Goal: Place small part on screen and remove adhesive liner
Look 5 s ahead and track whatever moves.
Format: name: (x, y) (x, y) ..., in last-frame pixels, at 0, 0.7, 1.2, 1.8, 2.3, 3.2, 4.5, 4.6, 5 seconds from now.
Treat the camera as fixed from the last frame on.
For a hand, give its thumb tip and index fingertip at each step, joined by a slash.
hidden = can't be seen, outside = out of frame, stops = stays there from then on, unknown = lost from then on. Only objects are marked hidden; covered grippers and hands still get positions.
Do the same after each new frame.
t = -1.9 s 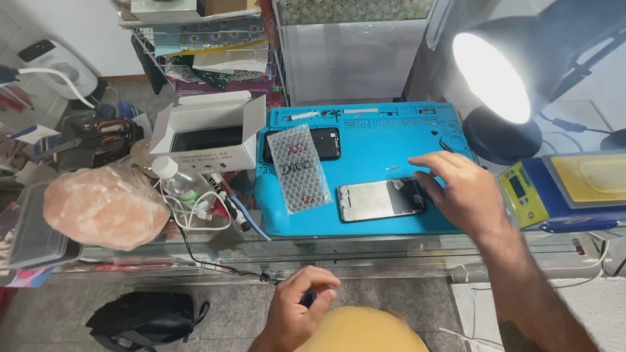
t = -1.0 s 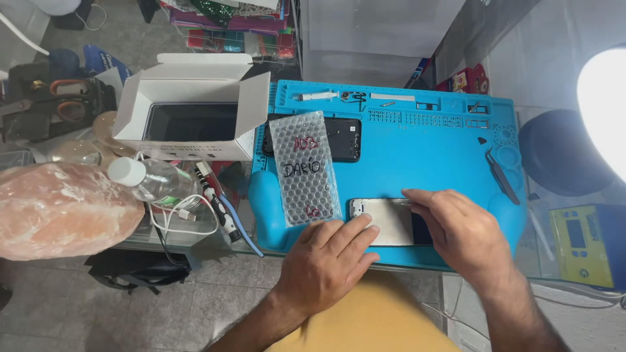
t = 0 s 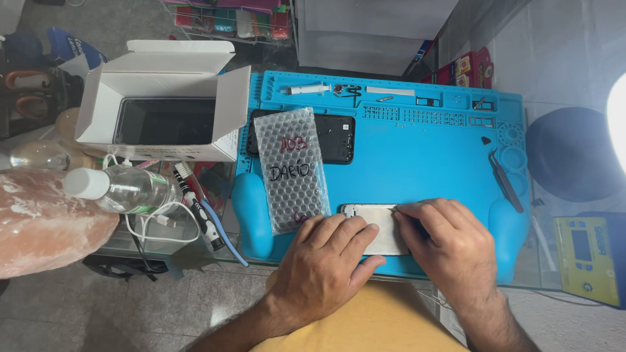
small thin metal blade: (393, 209) (392, 207) (391, 207) (389, 206) (390, 207) (394, 210) (409, 224) stops
left hand: (386, 259)/(375, 227) (384, 260)/(375, 227) (381, 256)/(377, 229) (378, 257)/(377, 231) (378, 255)/(377, 230) (378, 255)/(375, 230) (380, 195)/(380, 211) (377, 196)/(379, 209) (362, 217)/(358, 224)
right hand: (400, 210)/(404, 210) (400, 211)/(415, 217) (398, 213)/(413, 217) (397, 212)/(411, 215) (397, 212)/(411, 216) (400, 215)/(411, 214) (414, 227)/(420, 229) stops

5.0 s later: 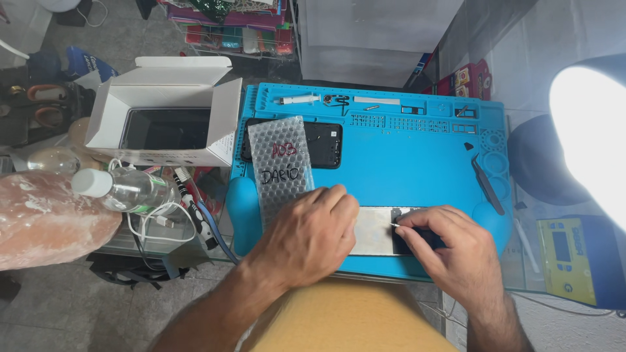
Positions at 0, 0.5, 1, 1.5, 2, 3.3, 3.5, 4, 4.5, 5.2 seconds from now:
small thin metal blade: (395, 225) (385, 214) (383, 210) (380, 209) (388, 222) (392, 223) (393, 223) (395, 221) (380, 211) (372, 209)
left hand: (348, 218)/(344, 225) (387, 269)/(368, 199) (384, 270)/(371, 205) (384, 271)/(371, 204) (388, 258)/(368, 204) (372, 196)/(370, 215) (370, 195)/(371, 210) (352, 311)/(320, 304) (366, 266)/(347, 197) (366, 267)/(344, 198)
right hand: (401, 230)/(405, 229) (390, 217)/(401, 221) (389, 215)/(400, 216) (387, 215)/(400, 219) (394, 226)/(404, 227) (399, 226)/(404, 228) (399, 227)/(404, 228) (401, 228)/(406, 227) (389, 215)/(386, 215) (383, 211)/(381, 211)

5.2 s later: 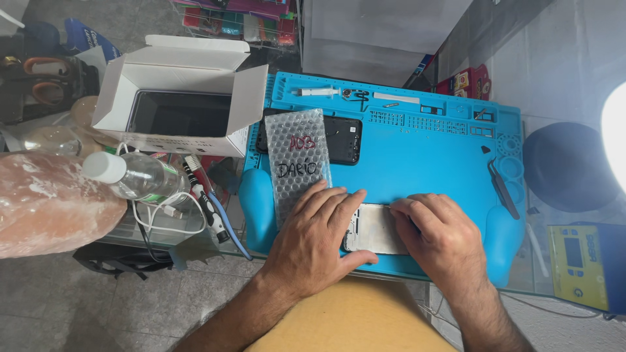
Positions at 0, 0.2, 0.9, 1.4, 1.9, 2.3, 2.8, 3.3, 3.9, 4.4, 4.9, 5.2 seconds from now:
right hand: (399, 208)/(396, 208) (399, 207)/(399, 209) (399, 208)/(398, 210) (401, 207)/(401, 210) (403, 203)/(401, 210) (406, 199)/(403, 209) (402, 198)/(398, 207) (400, 198)/(395, 205) (404, 204)/(401, 213) (398, 208)/(409, 215) (396, 209)/(407, 215) (405, 201)/(404, 207)

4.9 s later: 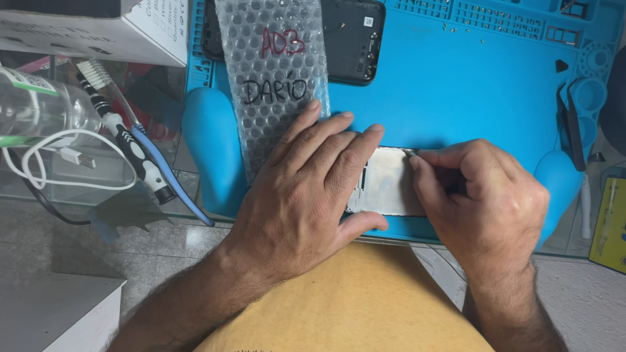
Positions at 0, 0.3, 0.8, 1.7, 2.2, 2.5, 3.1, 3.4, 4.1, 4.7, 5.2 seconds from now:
small thin metal blade: (411, 153) (419, 153) (418, 152) (414, 152) (418, 153) (415, 152) (410, 151) (409, 152) (410, 153) (425, 174) (416, 192)
left hand: (389, 228)/(376, 127) (388, 227)/(376, 128) (388, 227)/(376, 128) (385, 227)/(376, 129) (388, 228)/(375, 129) (387, 228)/(375, 128) (387, 229)/(376, 129) (387, 231)/(376, 129) (387, 231)/(376, 129) (406, 200)/(396, 157) (417, 192)/(398, 201)
right hand: (417, 154)/(433, 164) (435, 145)/(434, 155) (436, 142)/(433, 155) (434, 143)/(429, 156) (436, 144)/(432, 157) (434, 142)/(430, 155) (426, 142)/(425, 154) (423, 145)/(421, 151) (428, 146)/(423, 155) (433, 172)/(439, 175) (411, 199)/(429, 195)

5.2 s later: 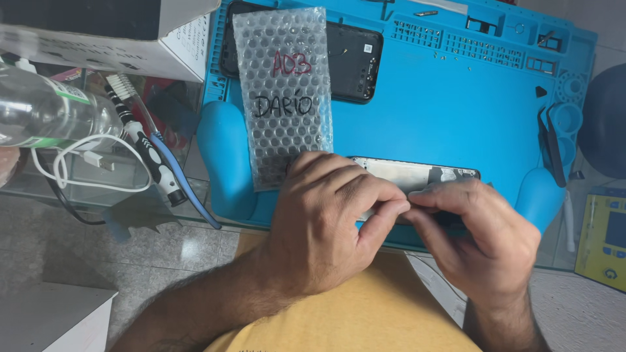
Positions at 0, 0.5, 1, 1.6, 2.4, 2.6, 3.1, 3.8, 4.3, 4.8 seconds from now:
small thin metal blade: (408, 199) (409, 165) (404, 164) (402, 163) (402, 164) (399, 163) (398, 164) (393, 162) (392, 162) (386, 162)
left hand: (408, 197)/(391, 206) (403, 226)/(384, 206) (399, 221)/(385, 207) (401, 219)/(385, 208) (399, 219)/(382, 209) (397, 220)/(381, 208) (397, 219)/(377, 213) (394, 216)/(371, 216) (387, 207)/(369, 218) (380, 208)/(365, 221)
right hand: (404, 207)/(420, 202) (423, 156)/(421, 166) (421, 157)/(415, 164) (420, 157)/(410, 165) (418, 157)/(411, 165) (415, 157)/(409, 164) (416, 156)/(408, 166) (411, 156)/(404, 166) (413, 155)/(401, 164) (401, 157)/(394, 163)

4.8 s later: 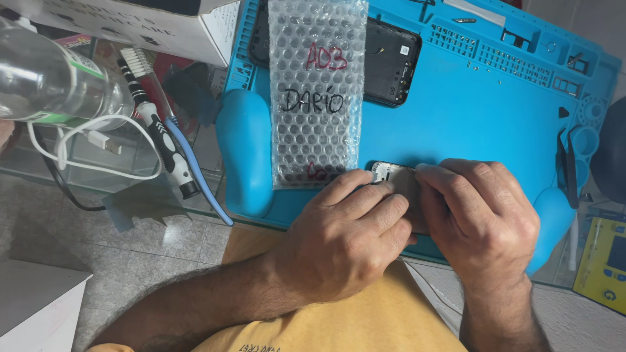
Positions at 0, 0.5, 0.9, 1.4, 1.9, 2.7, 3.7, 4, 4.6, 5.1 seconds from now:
small thin metal blade: (414, 170) (412, 170) (409, 170) (410, 169) (407, 169) (403, 167) (400, 168) (402, 168) (433, 197) (440, 201)
left hand: (413, 219)/(393, 230) (412, 219)/(393, 228) (409, 218)/(395, 229) (413, 219)/(392, 230) (409, 220)/(388, 234) (404, 221)/(390, 231) (402, 223)/(391, 225) (403, 224)/(393, 223) (394, 182)/(389, 179) (422, 154)/(392, 190)
right hand: (430, 166)/(423, 172) (428, 165)/(424, 173) (425, 168)/(419, 173) (425, 164)/(419, 173) (419, 168)/(417, 172) (412, 169)/(411, 168) (411, 163)/(411, 169) (415, 162)/(412, 169) (450, 190)/(449, 202) (451, 196)/(453, 207)

